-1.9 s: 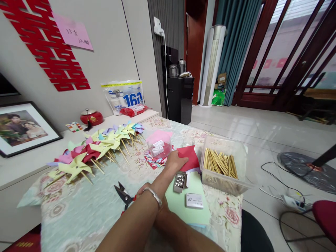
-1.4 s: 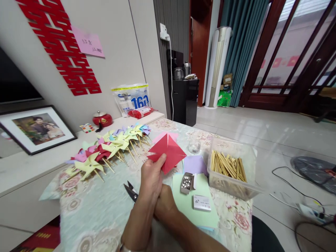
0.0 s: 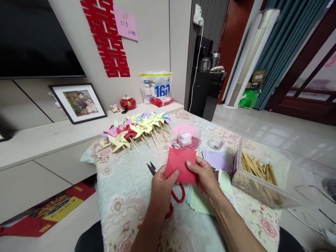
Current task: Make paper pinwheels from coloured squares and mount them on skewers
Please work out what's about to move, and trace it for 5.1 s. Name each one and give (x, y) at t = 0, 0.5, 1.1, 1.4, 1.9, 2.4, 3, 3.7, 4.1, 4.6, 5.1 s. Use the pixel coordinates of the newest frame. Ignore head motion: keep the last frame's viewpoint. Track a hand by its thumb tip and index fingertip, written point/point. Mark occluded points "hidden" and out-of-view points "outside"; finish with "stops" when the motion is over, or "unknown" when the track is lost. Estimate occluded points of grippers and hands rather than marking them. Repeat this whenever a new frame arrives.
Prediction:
red paper square: (181, 165) (181, 165) (180, 166) (184, 165) (183, 171) (187, 172) (186, 178) (180, 170) (182, 169) (181, 173) (181, 173)
left hand: (180, 170)/(177, 165) (180, 171)/(165, 152) (180, 171)/(177, 162) (178, 171)/(179, 167) (179, 170)/(178, 168) (181, 172)/(182, 172) (181, 175)/(181, 176) (179, 172)/(177, 173) (174, 170)/(169, 156) (184, 177)/(181, 165) (183, 175)/(180, 166)
right hand: (187, 162)/(185, 159) (186, 163)/(186, 155) (184, 165)/(184, 156) (182, 167)/(183, 157) (187, 162)/(186, 150) (187, 162)/(185, 154) (182, 169)/(182, 162) (182, 167)/(183, 169) (186, 164)/(188, 166) (185, 168)/(187, 171) (182, 166)/(187, 175)

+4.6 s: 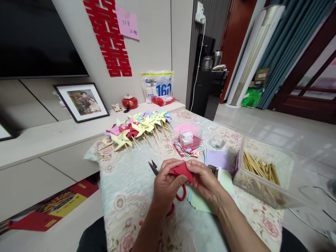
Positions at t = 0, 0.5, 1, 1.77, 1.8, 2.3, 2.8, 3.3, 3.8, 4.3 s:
red paper square: (182, 171) (183, 171) (182, 172) (184, 173) (186, 174) (179, 165) (175, 166) (177, 165) (170, 163) (150, 166)
red-handled scissors: (156, 172) (156, 172) (156, 172) (156, 172) (156, 172) (156, 172) (156, 172) (156, 172) (156, 172) (157, 191)
left hand: (186, 175)/(183, 163) (184, 173)/(181, 164) (182, 172)/(179, 163) (186, 174)/(186, 172) (184, 173)/(184, 170) (174, 166)/(171, 166) (179, 167)/(174, 162) (181, 170)/(175, 159) (169, 164)/(168, 165) (145, 163)/(143, 161)
right hand: (186, 166)/(188, 169) (183, 165)/(188, 173) (183, 167)/(188, 172) (188, 166)/(183, 166) (189, 164)/(183, 164) (187, 160)/(184, 166) (182, 165)/(184, 168) (182, 166)/(184, 168) (182, 165)/(180, 167) (167, 201)/(166, 187)

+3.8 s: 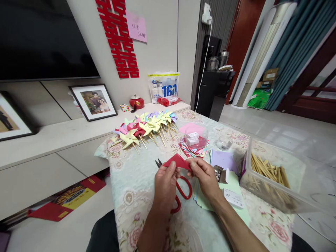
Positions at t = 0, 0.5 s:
red paper square: (177, 162) (157, 163)
red-handled scissors: (160, 165) (167, 186)
left hand: (176, 162)/(175, 163) (153, 161)/(152, 158)
right hand: (189, 163)/(186, 166) (174, 198)/(172, 185)

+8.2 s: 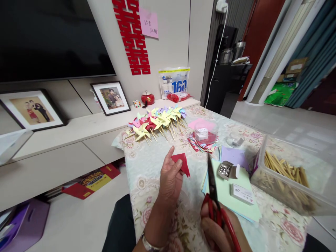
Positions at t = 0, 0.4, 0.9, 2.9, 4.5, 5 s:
red paper square: (182, 163) (187, 165) (195, 167) (182, 167) (180, 164) (181, 165)
red-handled scissors: (214, 196) (220, 153) (223, 154) (215, 208) hidden (216, 211)
left hand: (183, 161)/(174, 148) (191, 163)/(180, 150) (191, 163)/(185, 153) (180, 162)/(177, 157) (177, 160)/(174, 155) (178, 160)/(175, 156)
right hand: (202, 217)/(202, 220) (200, 163)/(203, 159) (203, 163)/(206, 160) (232, 235)/(219, 234) unknown

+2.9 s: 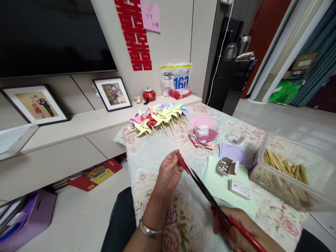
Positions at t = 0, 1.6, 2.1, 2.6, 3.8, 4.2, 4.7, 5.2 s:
red paper square: (182, 162) (179, 159) (180, 160) (186, 164) (170, 154) (181, 150) (194, 152) (195, 150)
red-handled scissors: (212, 201) hidden (213, 203) (215, 201) (176, 158) (190, 159) stops
left hand: (180, 157)/(177, 152) (177, 155)/(174, 151) (178, 155)/(175, 151) (184, 157)/(182, 154) (168, 153)/(164, 148) (177, 148)/(173, 144) (189, 147)/(186, 145) (184, 143)/(190, 144)

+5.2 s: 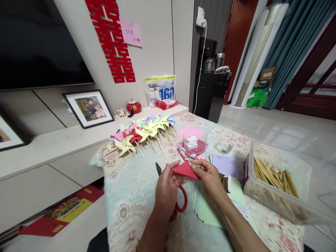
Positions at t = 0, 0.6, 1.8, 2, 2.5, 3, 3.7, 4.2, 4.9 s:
red paper square: (185, 169) (186, 174) (189, 180) (189, 181) (189, 178) (188, 174) (187, 169) (182, 168) (178, 172)
left hand: (171, 164)/(179, 162) (186, 173)/(183, 164) (188, 175)/(185, 167) (188, 175)/(185, 167) (186, 175)/(183, 164) (169, 163)/(182, 163) (182, 169)/(183, 169) (183, 170)/(184, 165) (181, 169)/(179, 164)

